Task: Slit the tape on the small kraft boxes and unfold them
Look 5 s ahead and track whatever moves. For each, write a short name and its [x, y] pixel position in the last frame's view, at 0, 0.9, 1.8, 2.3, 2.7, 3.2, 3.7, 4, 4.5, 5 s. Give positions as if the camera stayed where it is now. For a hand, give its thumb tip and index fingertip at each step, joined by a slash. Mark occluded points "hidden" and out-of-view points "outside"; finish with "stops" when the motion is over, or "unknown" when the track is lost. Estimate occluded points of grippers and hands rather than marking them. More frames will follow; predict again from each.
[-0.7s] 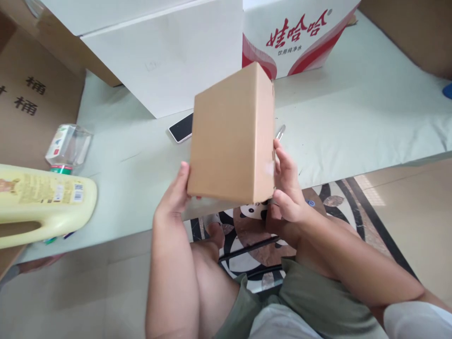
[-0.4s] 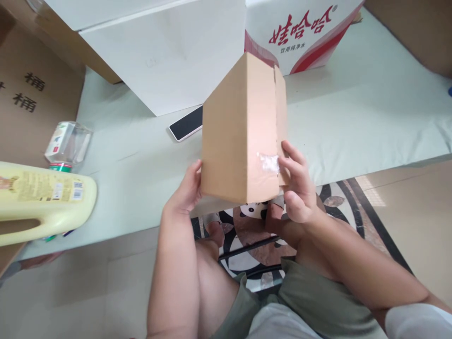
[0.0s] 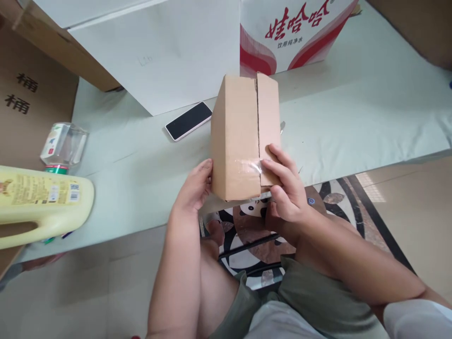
small taped kraft box: [245, 137] [228, 152] [233, 150] [233, 151] [239, 148] [239, 148] [238, 149] [239, 148] [233, 149] [223, 140]
white utility knife: [282, 126] [282, 126] [277, 135] [292, 149] [350, 213] [300, 216] [304, 218] [312, 222] [310, 163] [277, 141]
left hand: [214, 156]/[223, 160] [204, 167]/[199, 141] [218, 176]/[217, 155] [217, 175]/[217, 153] [222, 170]/[224, 148] [224, 171]/[227, 149] [222, 172]/[225, 150] [222, 172]/[225, 150] [213, 171]/[216, 149] [180, 155]/[186, 154]
right hand: [270, 190]/[260, 162] [261, 188]/[252, 171] [267, 157]/[267, 148] [292, 154]/[285, 142] [346, 195]/[328, 181] [273, 196]/[270, 195] [274, 198]/[269, 196] [283, 201]/[277, 204] [290, 159]/[293, 146] [284, 157]/[272, 140]

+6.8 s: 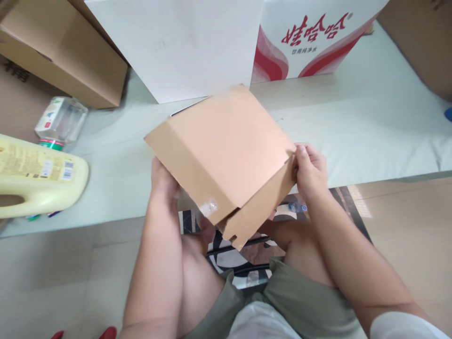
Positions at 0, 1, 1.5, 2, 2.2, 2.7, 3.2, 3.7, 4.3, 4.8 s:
small taped kraft box: [226, 160] [228, 149] outside hidden hidden hidden hidden hidden hidden hidden
small taped kraft box: [71, 55] [71, 55] [71, 55] [71, 55] [71, 55] [71, 55] [89, 71] [109, 105] [214, 158] [215, 155]
right hand: [294, 146]/[289, 151] [283, 155]/[279, 160] [448, 172]/outside [392, 93]/[399, 87] [349, 109]/[353, 106] [192, 109]/[189, 104] [52, 85]/[44, 77] [82, 128]/[93, 134] [240, 166]/[233, 158] [265, 189]/[246, 151]

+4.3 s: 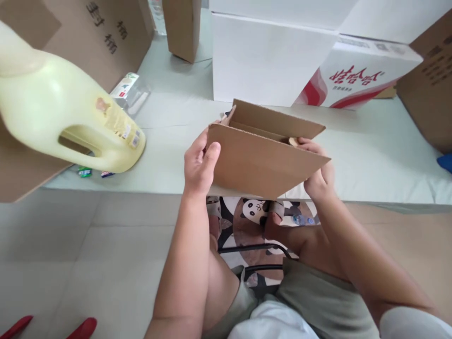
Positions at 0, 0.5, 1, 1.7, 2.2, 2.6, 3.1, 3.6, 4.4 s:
small taped kraft box: [265, 153] [266, 150] [271, 154] [282, 162] [278, 163] [279, 163] [279, 162] [279, 164] [257, 132]
left hand: [217, 138]/[225, 132] [246, 135]/[253, 142] [267, 144]/[269, 151] [280, 187]/[268, 137] [274, 176]/[269, 145] [271, 166]/[269, 149] [275, 163]/[270, 138] [274, 163]/[276, 154] [236, 146]/[239, 149]
right hand: [308, 158]/[297, 153] [334, 177]/[312, 148] [338, 170]/[345, 140] [349, 175]/[362, 133] [342, 173]/[336, 150] [341, 171]/[326, 158] [339, 171]/[324, 157] [339, 171]/[324, 157] [321, 181]/[323, 144]

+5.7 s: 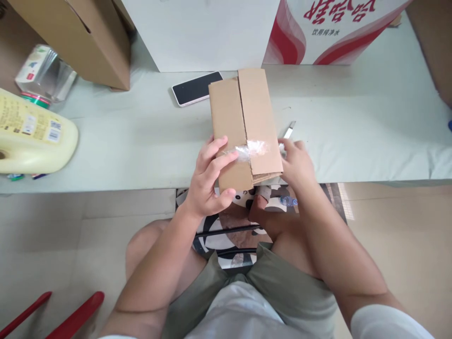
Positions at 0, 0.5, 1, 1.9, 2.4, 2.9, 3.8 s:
small taped kraft box: [244, 130] [243, 132] [242, 130] [254, 128] [253, 126] [251, 125] [207, 111]
white utility knife: [287, 137] [327, 162] [282, 199] [272, 194] [286, 197] [286, 174] [286, 152]
left hand: [235, 194]/[239, 155] [239, 195]/[239, 156] [251, 199]/[247, 157] [248, 191]/[249, 156] [248, 192]/[246, 154] [247, 194]/[243, 153] [161, 154]/[144, 136]
right hand: [274, 151]/[275, 143] [332, 174]/[327, 171] [276, 217]/[267, 219] [255, 200]/[248, 212] [271, 207]/[263, 222] unknown

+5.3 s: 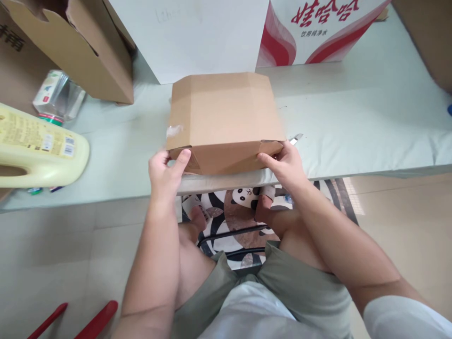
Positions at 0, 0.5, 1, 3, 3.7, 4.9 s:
small taped kraft box: [225, 124] [227, 141] [203, 143] hidden hidden hidden
small taped kraft box: [82, 52] [82, 52] [82, 52] [82, 52] [82, 52] [208, 138]
right hand: [257, 153]/[262, 144] [297, 137]/[287, 145] [272, 142]/[274, 149] [356, 102]/[355, 99] [173, 91]/[168, 89] [239, 149]/[235, 147]

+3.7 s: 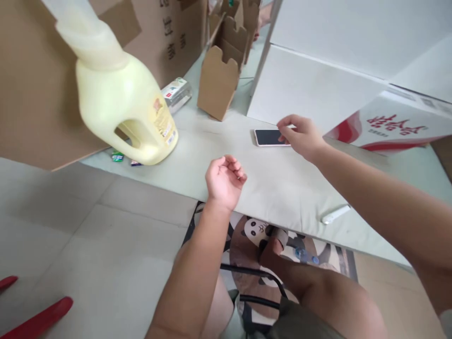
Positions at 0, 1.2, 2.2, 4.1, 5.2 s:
small taped kraft box: [222, 73] [291, 175] [298, 179] [324, 171] [308, 178]
left hand: [225, 157]/[232, 162] [281, 161]/[261, 160] [305, 165]/[297, 147] unknown
right hand: [279, 130]/[277, 127] [335, 200]/[335, 197] [363, 207]/[352, 192] [369, 200]/[360, 188] [355, 212]/[339, 195]

